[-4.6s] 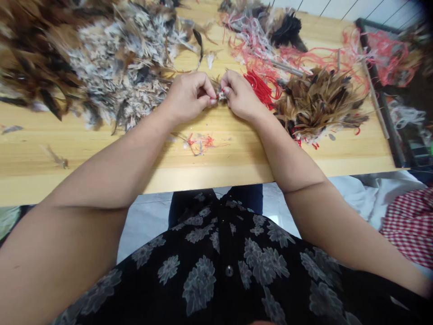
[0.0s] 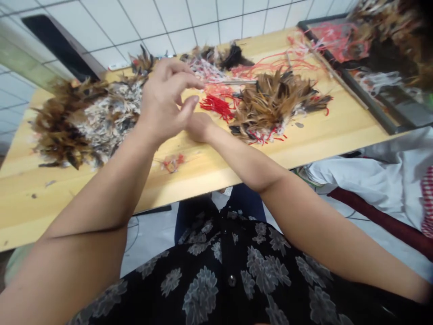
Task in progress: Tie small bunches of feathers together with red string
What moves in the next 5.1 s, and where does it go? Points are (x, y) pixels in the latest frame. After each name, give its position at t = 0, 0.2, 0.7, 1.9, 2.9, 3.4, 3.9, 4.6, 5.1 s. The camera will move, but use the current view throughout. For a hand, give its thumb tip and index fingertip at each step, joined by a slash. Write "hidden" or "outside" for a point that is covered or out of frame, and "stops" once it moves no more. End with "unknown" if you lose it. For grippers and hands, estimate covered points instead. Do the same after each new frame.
small brown and grey feather bunch: hidden (146, 141) (148, 139) (151, 122) (166, 108) (161, 125) (160, 116) (161, 119) (148, 117)
left hand: (203, 104)/(202, 91) (162, 98)/(154, 93) (142, 136)/(149, 135) (166, 125)/(154, 126) (163, 131)/(161, 135) (167, 137)/(163, 140) (167, 124)/(162, 133) (174, 128)/(165, 132) (161, 117)/(152, 129)
right hand: (186, 123)/(179, 119) (186, 119)/(182, 120) (191, 120)/(190, 121) (151, 138)/(173, 142) (159, 120)/(180, 130) (161, 137)/(178, 140) (157, 130)/(178, 134) (167, 132)/(173, 136) (159, 137)/(170, 136)

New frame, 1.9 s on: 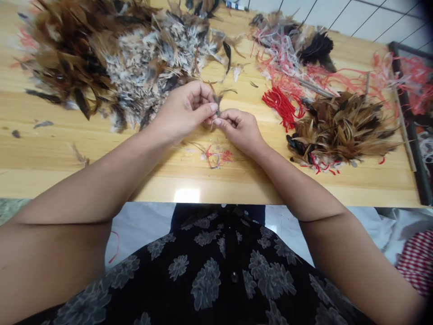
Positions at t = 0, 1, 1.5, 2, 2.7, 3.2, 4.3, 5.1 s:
small brown and grey feather bunch: (218, 102) (238, 90) (220, 107) (226, 97) (220, 98) (210, 92) (217, 96) (226, 94)
left hand: (228, 110)/(209, 104) (212, 112)/(208, 115) (214, 120)/(208, 122) (222, 107)/(211, 115) (222, 111)/(215, 114) (224, 97)/(201, 104) (231, 107)/(209, 111) (237, 109)/(218, 113)
right hand: (198, 117)/(215, 127) (216, 98)/(227, 116) (204, 116)/(218, 125) (205, 108)/(222, 119) (209, 111)/(212, 118) (201, 114)/(209, 116) (199, 115)/(214, 122) (201, 105)/(221, 120)

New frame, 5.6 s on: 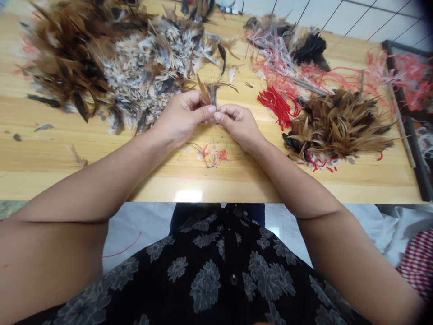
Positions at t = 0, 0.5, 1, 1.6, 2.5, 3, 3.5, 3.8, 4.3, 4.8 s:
small brown and grey feather bunch: (211, 94) (226, 89) (233, 84) (236, 81) (224, 88) (220, 92) (236, 82) (234, 83) (234, 83) (225, 90)
left hand: (225, 107)/(211, 109) (196, 82)/(184, 72) (192, 105)/(184, 100) (203, 94)/(194, 91) (214, 103)/(204, 101) (224, 104)/(204, 99) (229, 85)/(203, 80) (235, 97)/(216, 100) (203, 99)/(202, 100) (211, 102)/(204, 101)
right hand: (200, 109)/(210, 123) (205, 96)/(221, 114) (212, 87)/(225, 111) (211, 78)/(226, 105) (207, 97)/(220, 110) (203, 101)/(215, 110) (213, 83)/(230, 106) (213, 87)/(229, 105) (220, 92)/(226, 104) (209, 99)/(222, 110)

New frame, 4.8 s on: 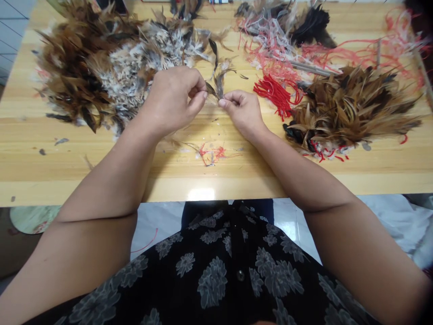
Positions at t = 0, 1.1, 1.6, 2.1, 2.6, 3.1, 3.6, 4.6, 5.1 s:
small brown and grey feather bunch: (219, 86) (218, 83) (206, 81) (210, 85) (228, 73) (235, 65) (244, 66) (241, 64) (231, 73)
left hand: (205, 99)/(197, 99) (222, 96)/(206, 105) (221, 90)/(203, 99) (225, 100)/(208, 103) (197, 62)/(176, 66) (201, 79)/(194, 76) (212, 73)/(210, 71) (204, 67)/(195, 62) (217, 72)/(197, 79)
right hand: (204, 97)/(219, 107) (201, 94)/(224, 107) (195, 102)/(213, 109) (194, 106)/(216, 112) (207, 79)/(228, 98) (210, 69)/(232, 90) (225, 59)/(236, 89) (225, 67)/(234, 92) (213, 77)/(227, 101)

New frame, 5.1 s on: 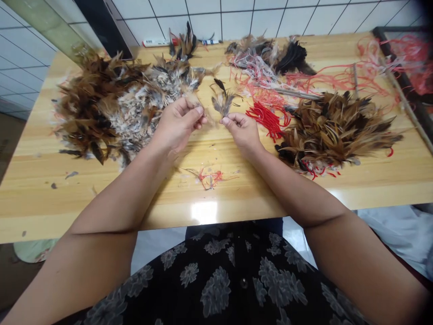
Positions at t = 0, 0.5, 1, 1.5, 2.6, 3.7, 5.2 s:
small brown and grey feather bunch: (223, 105) (220, 112) (233, 102) (221, 109) (221, 107) (220, 109) (224, 110)
left hand: (211, 104)/(194, 111) (213, 106)/(201, 108) (211, 111)/(197, 110) (223, 116)/(209, 118) (223, 114)/(207, 113) (225, 114)/(207, 118) (231, 118)/(210, 121)
right hand: (207, 111)/(222, 126) (204, 124)/(221, 131) (213, 111)/(229, 119) (205, 117)/(222, 126) (212, 124)/(224, 129) (205, 123)/(221, 129) (201, 125)/(227, 130)

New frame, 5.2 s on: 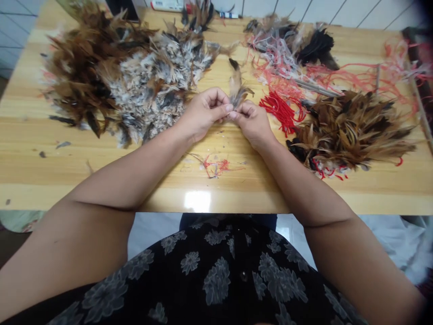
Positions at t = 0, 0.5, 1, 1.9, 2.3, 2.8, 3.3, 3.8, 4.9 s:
small brown and grey feather bunch: (237, 96) (237, 95) (236, 95) (234, 91) (233, 93) (228, 97) (228, 96) (237, 91) (235, 91)
left hand: (243, 105)/(219, 107) (243, 110)/(224, 108) (230, 114)/(223, 110) (125, 117)/(127, 119) (137, 140)/(124, 102) (153, 121)/(153, 85) (152, 119)/(150, 82) (165, 74)/(159, 74) (212, 103)/(191, 105)
right hand: (211, 108)/(237, 119) (213, 113)/(237, 121) (215, 112)/(236, 120) (222, 112)/(233, 116) (222, 115)/(232, 118) (220, 119)/(230, 120) (222, 118)/(231, 119) (226, 112)/(236, 117) (220, 112)/(232, 118)

